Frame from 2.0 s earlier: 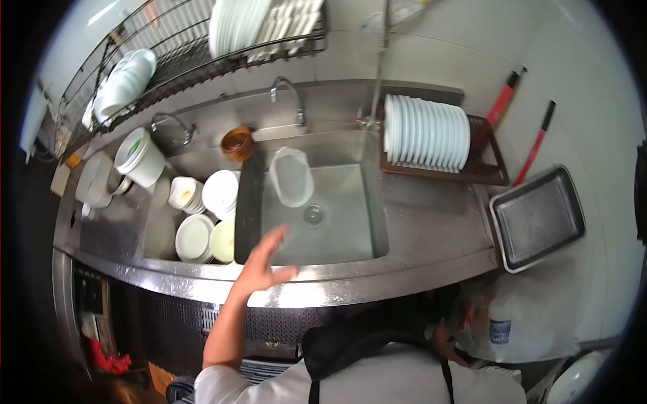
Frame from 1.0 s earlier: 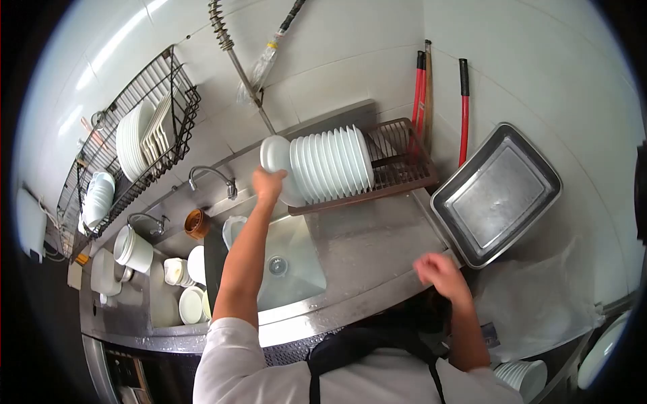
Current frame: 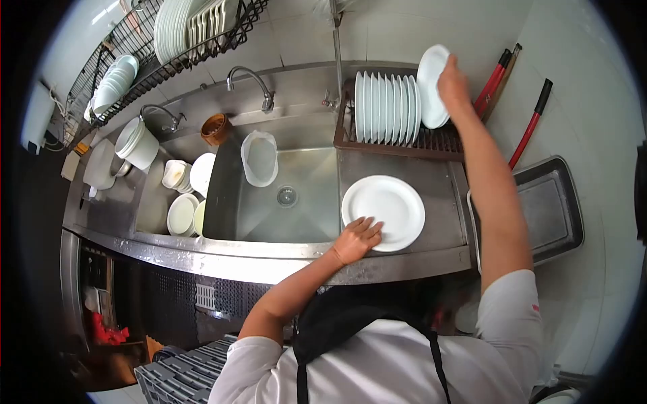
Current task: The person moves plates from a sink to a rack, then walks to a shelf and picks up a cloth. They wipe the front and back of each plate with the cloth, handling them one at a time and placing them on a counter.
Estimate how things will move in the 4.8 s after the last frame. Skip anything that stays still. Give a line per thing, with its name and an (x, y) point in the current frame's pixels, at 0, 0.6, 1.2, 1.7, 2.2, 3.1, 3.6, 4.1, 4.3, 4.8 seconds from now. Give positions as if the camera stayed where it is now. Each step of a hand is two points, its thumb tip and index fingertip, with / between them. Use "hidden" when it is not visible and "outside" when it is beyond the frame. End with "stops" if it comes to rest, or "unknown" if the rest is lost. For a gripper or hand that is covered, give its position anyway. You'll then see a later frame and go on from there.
white round plates: (383, 213) (368, 204) hidden hidden hidden hidden hidden hidden hidden hidden
white round plates: (434, 87) (424, 204) (395, 205) (384, 187) (384, 187) hidden hidden hidden hidden hidden
white round plates: (363, 108) (363, 108) (362, 100) (344, 91) (381, 212) (378, 203) hidden hidden hidden hidden
white round plates: (412, 110) (412, 110) (412, 110) (412, 110) (411, 98) (437, 193) (393, 202) (386, 202) stops
white round plates: (378, 108) (378, 108) (378, 108) (378, 108) (378, 108) (378, 108) (379, 105) (379, 104) (376, 108) (360, 77)
left hand: (373, 240)/(378, 233) (359, 145)/(343, 130) (369, 107)/(356, 98) (347, 113)/(325, 97) (365, 245)/(374, 239) (374, 232)/(374, 208) (390, 110)/(372, 95) (384, 108)/(372, 96) (379, 112)/(367, 100) (362, 78)/(345, 60)
right hand: (448, 67)/(452, 63) (454, 214)/(459, 199) (419, 206)/(426, 201) (415, 139)/(431, 120) (417, 99)/(425, 85) (471, 212)/(475, 200) (430, 205)/(435, 201) (422, 201)/(431, 200) (412, 159)/(427, 144) (412, 140)/(422, 128)

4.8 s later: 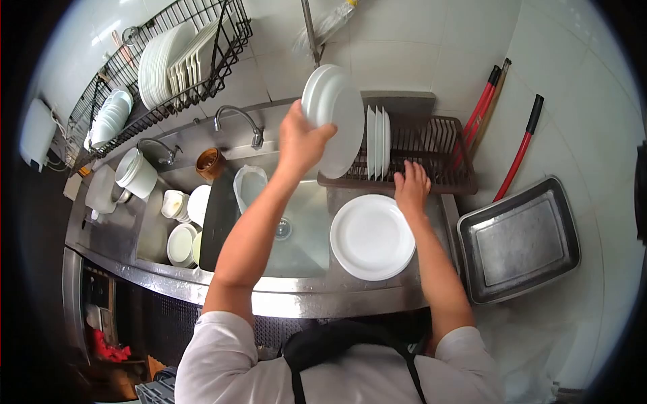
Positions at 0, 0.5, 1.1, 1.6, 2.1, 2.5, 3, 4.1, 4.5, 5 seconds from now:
white round plates: (334, 121) (369, 242) (349, 237) (349, 237) (349, 237) (349, 237) (349, 237) hidden hidden hidden
white round plates: (383, 143) (383, 143) (379, 135) (378, 131) (376, 134) (384, 117) (397, 232) (371, 203) hidden hidden
white round plate: (371, 143) (371, 143) (371, 143) (371, 143) (371, 143) (371, 143) (374, 129) (373, 242) (376, 240) (377, 238)
left hand: (334, 124)/(318, 105) (352, 269)/(363, 265) (357, 275)/(369, 266) (348, 193)/(348, 176) (351, 190)/(349, 178) (356, 189)/(352, 176) (388, 145)/(366, 129) (350, 270)/(365, 262) (348, 281)/(366, 265) (347, 230)/(338, 228)
right hand: (397, 174)/(407, 161) (411, 136)/(413, 139) (362, 138)/(392, 121) (369, 144)/(392, 125) (378, 135)/(389, 116) (406, 99)/(413, 80) (436, 242)/(443, 227) (431, 231)/(431, 239) (415, 241)/(421, 232) (415, 226)/(409, 226)

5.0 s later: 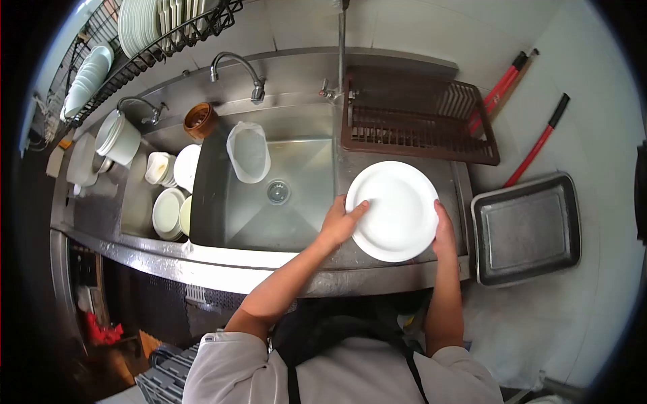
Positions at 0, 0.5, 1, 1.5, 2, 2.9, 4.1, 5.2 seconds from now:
white round plate: (392, 211) (388, 216) (222, 255) (113, 286) (77, 283) (62, 292) stops
left hand: (367, 203)/(352, 198) (356, 220)/(345, 195) (187, 281)/(179, 246) (106, 313)/(101, 297) (75, 304)/(76, 297) (62, 305)/(63, 303) (56, 306)/(59, 318) (120, 287)/(129, 286)
right hand: (436, 203)/(426, 201) (429, 213)/(413, 206) (270, 244)/(267, 233) (117, 263)/(116, 253) (75, 264)/(76, 258) (59, 278)/(60, 276) (44, 278)/(43, 274) (119, 341)/(121, 339)

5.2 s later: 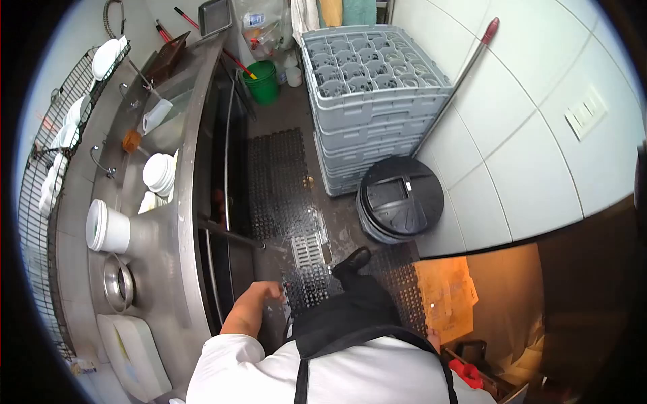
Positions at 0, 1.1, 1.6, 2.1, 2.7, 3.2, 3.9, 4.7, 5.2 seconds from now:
tan cloth: (332, 12) outside outside outside outside (459, 22) outside outside outside
left hand: (284, 301)/(283, 292) outside outside outside outside outside (379, 395)/outside outside outside
right hand: (429, 327)/(426, 329) (391, 248)/(389, 253) (382, 191)/(382, 197) (372, 195)/(372, 201) (334, 253)/(334, 258) (406, 120)/(500, 196) outside unknown

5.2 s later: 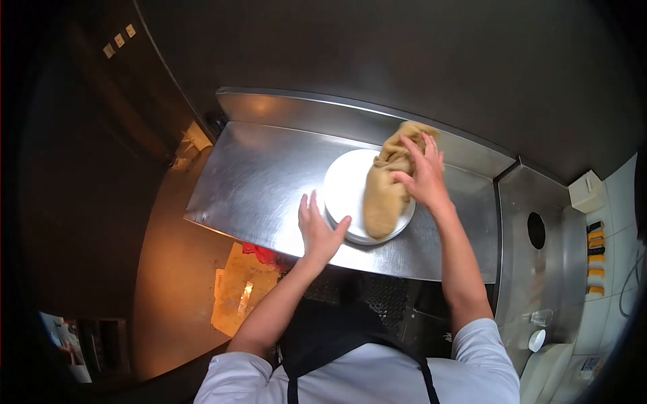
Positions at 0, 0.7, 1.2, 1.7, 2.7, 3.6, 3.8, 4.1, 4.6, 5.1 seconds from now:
tan cloth: (394, 180) (359, 163) (386, 153) (407, 174) (374, 216) (360, 204) (410, 187) (384, 185) (386, 176) (380, 146)
left hand: (344, 218)/(311, 193) (346, 218)/(322, 194) (354, 235)/(347, 211) (355, 240)/(347, 222) (357, 237)/(319, 183) (358, 237)/(332, 188) (363, 234)/(322, 185) (363, 235)/(322, 185) (364, 235)/(323, 184) (357, 236)/(323, 187)
right hand: (398, 166)/(410, 138) (358, 154)/(352, 157) (388, 142)/(400, 122) (389, 204)/(386, 190) (374, 243)/(360, 215) (349, 236)/(336, 209) (388, 205)/(383, 182) (354, 184)/(357, 165) (362, 165)/(372, 146) (381, 138)/(393, 122)

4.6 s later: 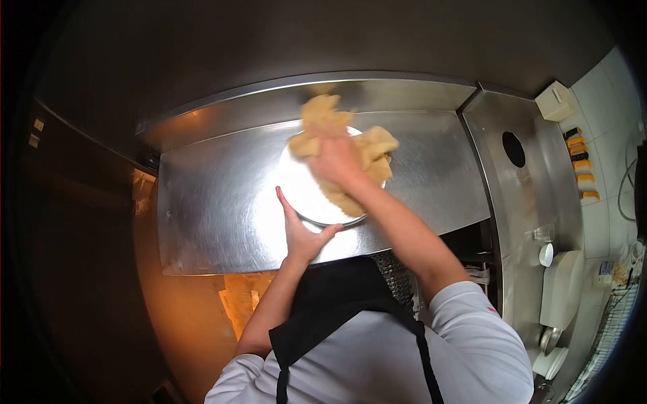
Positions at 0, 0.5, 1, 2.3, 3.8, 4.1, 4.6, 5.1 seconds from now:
white round plate: (329, 177) (329, 177) (329, 177) (346, 155) (244, 260) (251, 251) (216, 177) (225, 202)
tan cloth: (344, 154) (325, 134) (362, 175) (405, 148) (224, 182) (176, 249) (288, 166) (291, 137)
left hand: (342, 227)/(278, 189) (336, 229)/(279, 191) (334, 225)/(276, 190) (309, 122)/(294, 127) (231, 214)/(260, 221) (230, 207)/(258, 215) (158, 165)/(161, 173) (204, 253)/(196, 228)
right hand: (312, 151)/(316, 126) (323, 125)/(332, 97) (357, 188)/(352, 163) (400, 151)/(410, 131) (217, 217)/(216, 198) (215, 306)/(176, 277) (264, 185)/(277, 163) (268, 165)/(268, 140)

